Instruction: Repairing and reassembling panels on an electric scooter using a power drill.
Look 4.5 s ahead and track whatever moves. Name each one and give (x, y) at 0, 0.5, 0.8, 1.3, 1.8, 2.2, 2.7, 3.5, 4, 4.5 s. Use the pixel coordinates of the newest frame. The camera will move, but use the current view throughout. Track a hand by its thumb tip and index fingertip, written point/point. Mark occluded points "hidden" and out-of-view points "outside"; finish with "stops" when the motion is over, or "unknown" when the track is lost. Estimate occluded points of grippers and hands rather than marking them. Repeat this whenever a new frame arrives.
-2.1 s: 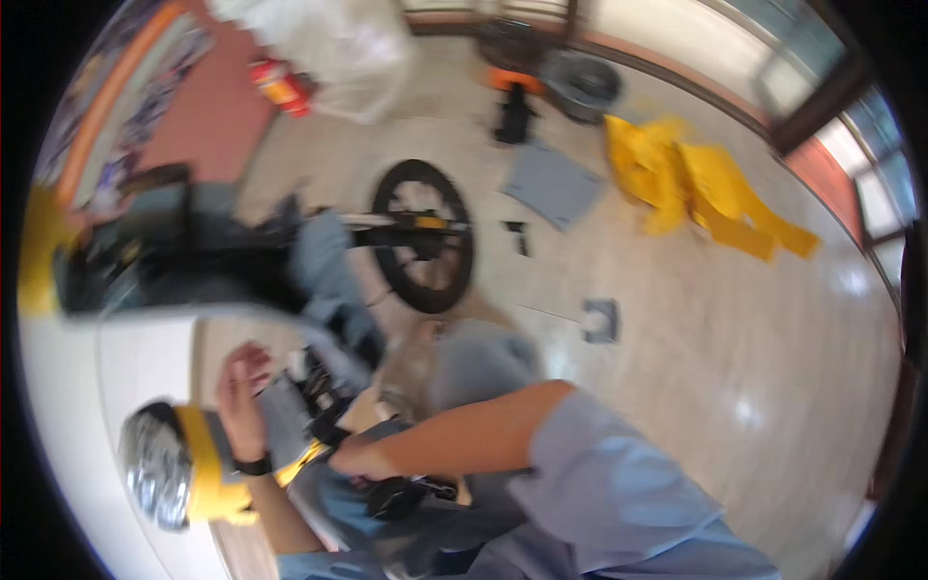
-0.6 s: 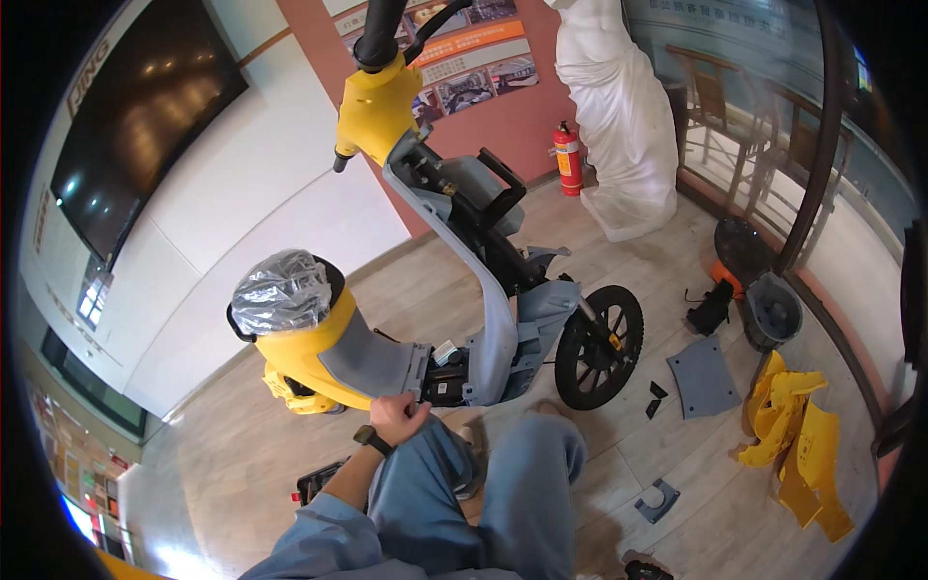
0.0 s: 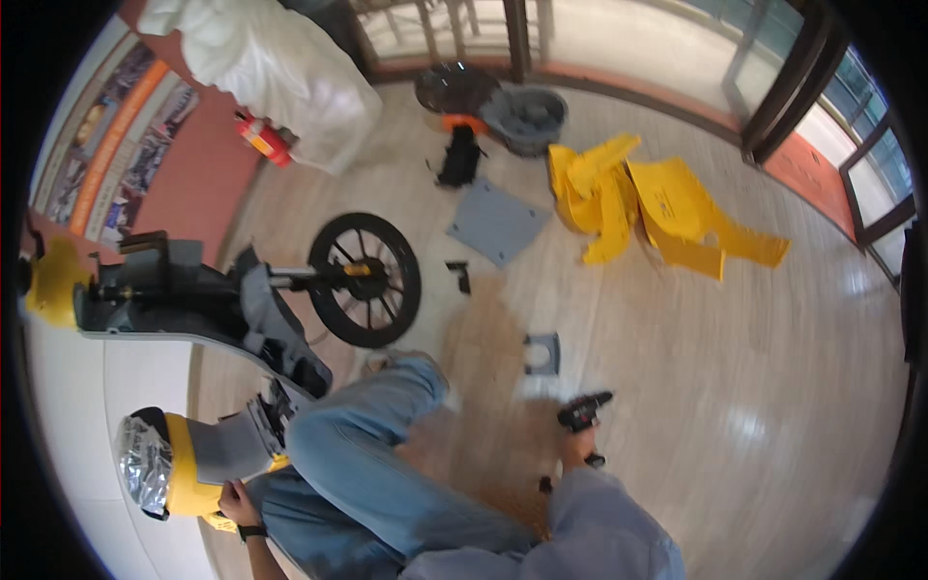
left hand: (232, 478)/(236, 494) (228, 475)/(231, 490) (257, 441)/(255, 456) (288, 377)/(288, 392) (301, 376)/(296, 391) (341, 392)/(330, 397) (383, 353)/(376, 353) (311, 256)/(306, 237) (319, 276)/(343, 261) (308, 269)/(337, 253)
right hand: (571, 428)/(599, 418) (558, 431)/(586, 418) (573, 425)/(592, 420) (534, 420)/(540, 413) (566, 372)/(564, 374) (389, 253)/(404, 256) (330, 274)/(345, 284) (313, 241)/(302, 241) (318, 253)/(334, 244) (311, 266)/(319, 254)

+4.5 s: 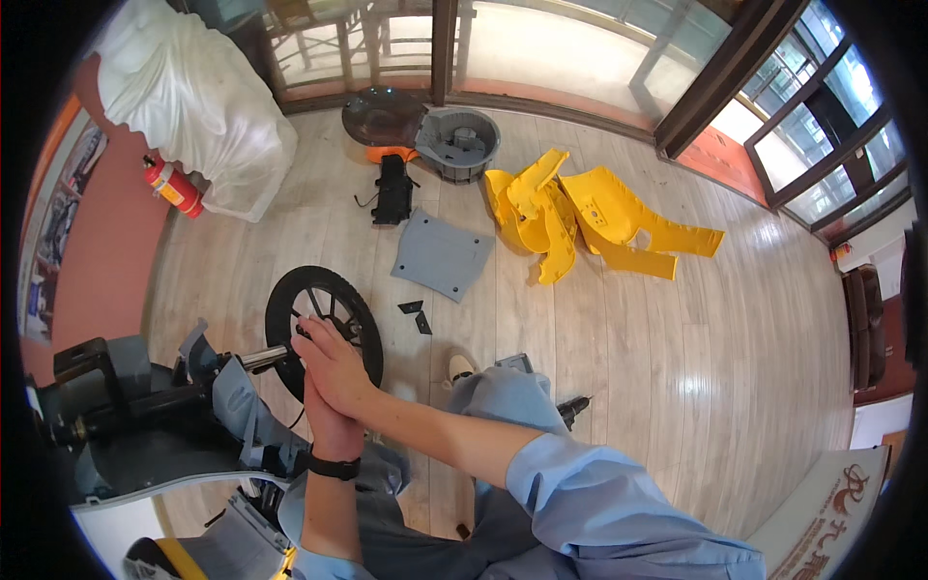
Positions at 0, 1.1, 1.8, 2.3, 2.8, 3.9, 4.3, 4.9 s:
small black plastic trim piece: (423, 323) (423, 323) (423, 323) (423, 323) (426, 320) (262, 350) (241, 361) (243, 371)
left hand: (307, 356)/(331, 329) (339, 354)/(351, 326) (260, 387)/(271, 402) (284, 395)/(295, 409) (340, 377)/(345, 395) (275, 344)/(288, 325) (257, 351)/(273, 337) (261, 360)/(259, 349)
right hand: (300, 348)/(300, 330) (327, 342)/(316, 345) (520, 278)/(522, 280) (435, 352)/(439, 335) (424, 335)/(423, 324) (310, 357)/(294, 327) (290, 360)/(268, 338) (286, 374)/(271, 341)

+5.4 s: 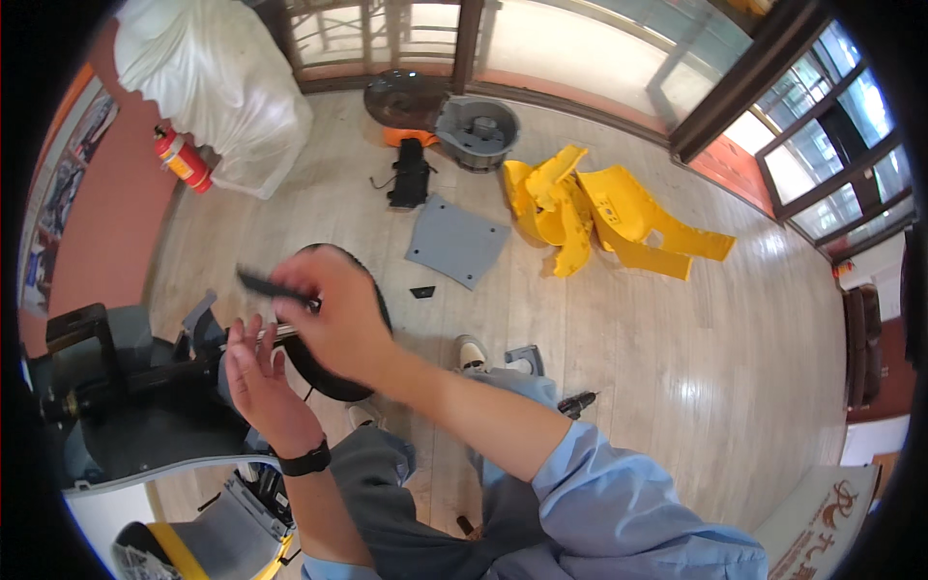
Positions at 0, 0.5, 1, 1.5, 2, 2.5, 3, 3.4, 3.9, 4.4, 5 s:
small black plastic trim piece: (273, 287) (445, 329) (409, 336) stops
gray U-shaped plastic cover: (525, 360) (525, 360) (505, 358) (504, 269) hidden hidden hidden hidden (70, 301) hidden hidden
left hand: (235, 348)/(247, 330) (268, 347)/(296, 379) (279, 334)/(294, 360) (357, 328)/(370, 350) (282, 355)/(308, 373) (238, 393)/(270, 402) (347, 410)/(346, 429) (398, 532)/(393, 538) (154, 578)/(145, 565) unknown
right hand: (289, 303)/(289, 276) (444, 334)/(450, 327) (513, 363)/(528, 356) (499, 271)/(508, 262) (38, 269)/(47, 236) unknown

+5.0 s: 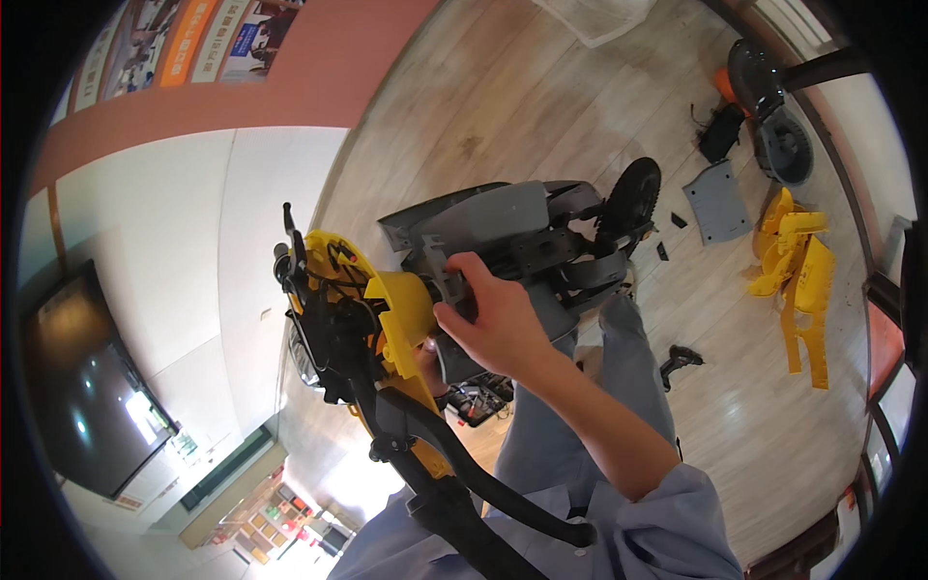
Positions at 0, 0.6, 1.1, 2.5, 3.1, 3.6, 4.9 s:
gray U-shaped plastic cover: (445, 275) (429, 283) (429, 285) (427, 299) (423, 292) (431, 285) (421, 301)
right hand: (446, 305)/(458, 267) (442, 291)/(432, 263) (441, 293)/(430, 267) (439, 325)/(431, 276) (439, 313)/(427, 279) (417, 294)/(432, 286) (406, 254)/(414, 284)

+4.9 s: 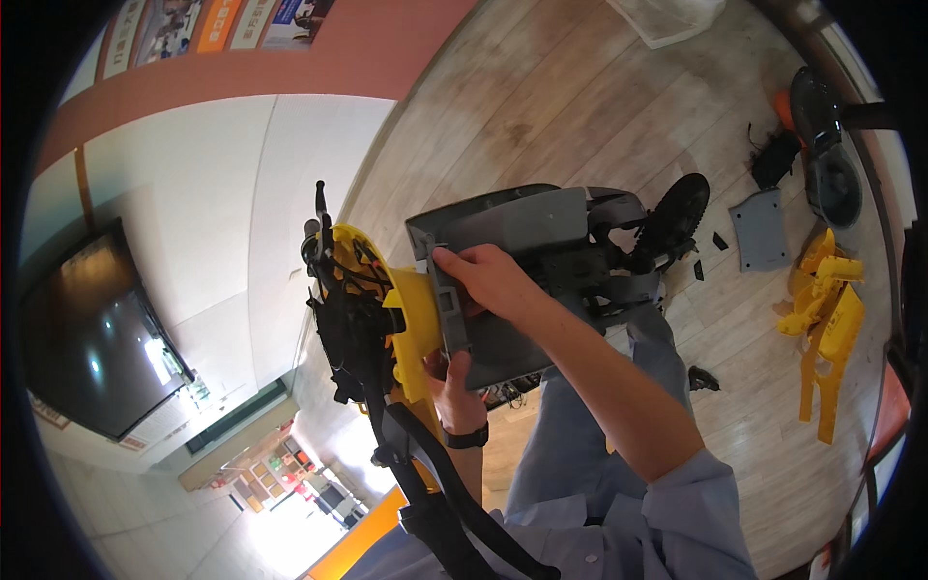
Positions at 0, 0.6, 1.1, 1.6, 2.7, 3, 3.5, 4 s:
gray U-shaped plastic cover: (448, 300) (461, 304) (434, 249) (452, 284) hidden hidden hidden hidden
left hand: (460, 354)/(428, 331) (483, 370)/(446, 336) (484, 364)/(452, 335) (479, 354)/(443, 331) (471, 369)/(464, 332) (489, 358)/(466, 317) (519, 420)/(518, 407) (538, 423)/(538, 413)
right hand: (438, 253)/(443, 280) (442, 257)/(451, 247) (427, 252)/(457, 241) (436, 260)/(459, 246) (491, 301)/(485, 284) (550, 307)/(532, 285) (532, 302)/(535, 257) (543, 308)/(550, 266)

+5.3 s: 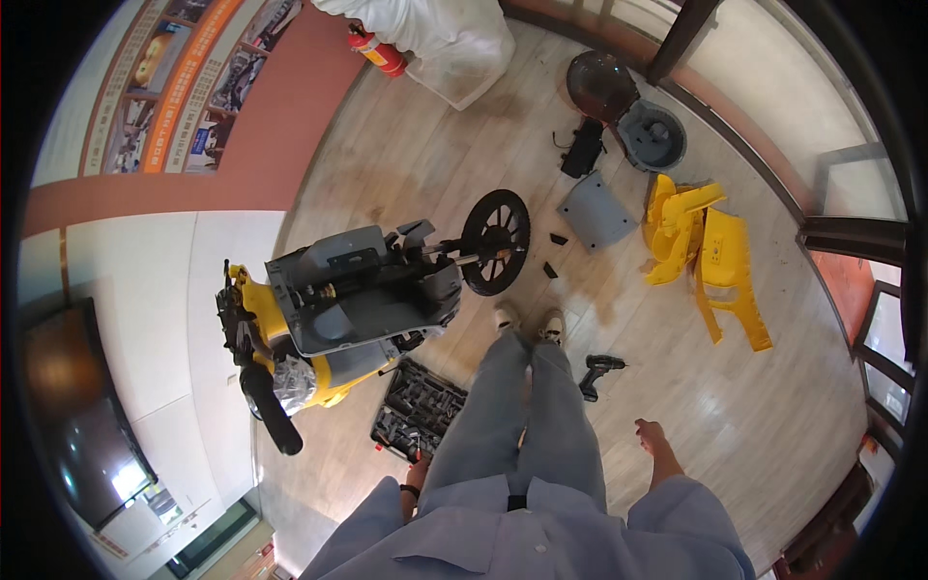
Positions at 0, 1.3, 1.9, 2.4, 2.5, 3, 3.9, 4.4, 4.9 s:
black cordless power drill: (597, 370) (597, 370) (597, 370) (597, 370) (597, 370) (606, 377) (659, 365) (588, 312) (435, 407)
left hand: (432, 464)/(430, 466) (536, 411)/(520, 407) (582, 401)/(544, 400) (530, 401)/(504, 377) (517, 406)/(497, 380) (506, 389)/(486, 368) (471, 430)/(479, 425) (517, 499)/(521, 495) (464, 435)/(468, 433)
right hand: (634, 423)/(634, 433) (615, 371)/(617, 369) (682, 332)/(685, 331) (648, 356)/(650, 361) (628, 381)/(632, 387) (590, 383)/(605, 389) (658, 370)/(670, 360) (605, 323)/(609, 296) (439, 413)/(449, 408)

